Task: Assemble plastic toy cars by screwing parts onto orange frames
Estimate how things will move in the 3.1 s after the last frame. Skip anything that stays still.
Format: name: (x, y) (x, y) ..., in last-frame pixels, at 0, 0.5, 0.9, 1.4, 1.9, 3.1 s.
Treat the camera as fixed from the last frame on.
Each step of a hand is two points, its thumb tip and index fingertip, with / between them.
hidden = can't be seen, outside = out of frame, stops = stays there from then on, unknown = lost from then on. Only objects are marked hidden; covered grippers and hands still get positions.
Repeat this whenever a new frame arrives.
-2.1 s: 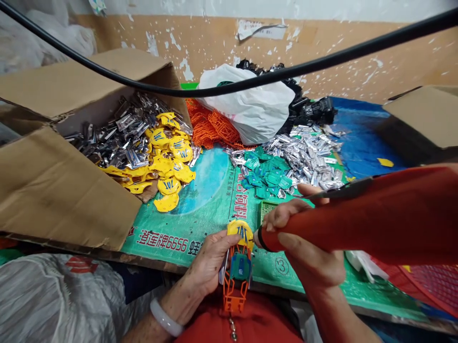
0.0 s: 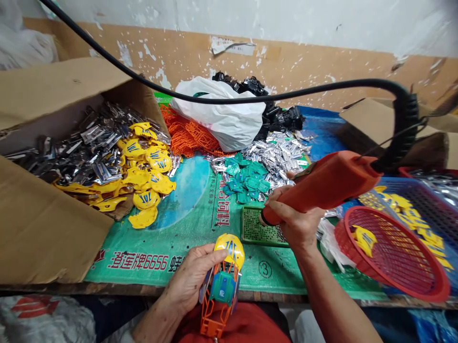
orange toy car assembly: (222, 285) (228, 281) (228, 282) (226, 282) (225, 285) (222, 269)
red electric screwdriver: (323, 185) (348, 196) (325, 207) (322, 206) (321, 213) (333, 143)
left hand: (233, 251)/(237, 253) (231, 249)/(235, 249) (227, 247)/(234, 250) (228, 247)/(235, 251) (229, 248)/(236, 252) (222, 251)/(223, 239)
right hand: (270, 200)/(281, 197) (287, 214)/(310, 168) (256, 233)/(276, 178) (247, 234)/(267, 181) (240, 240)/(246, 214) (281, 194)/(323, 162)

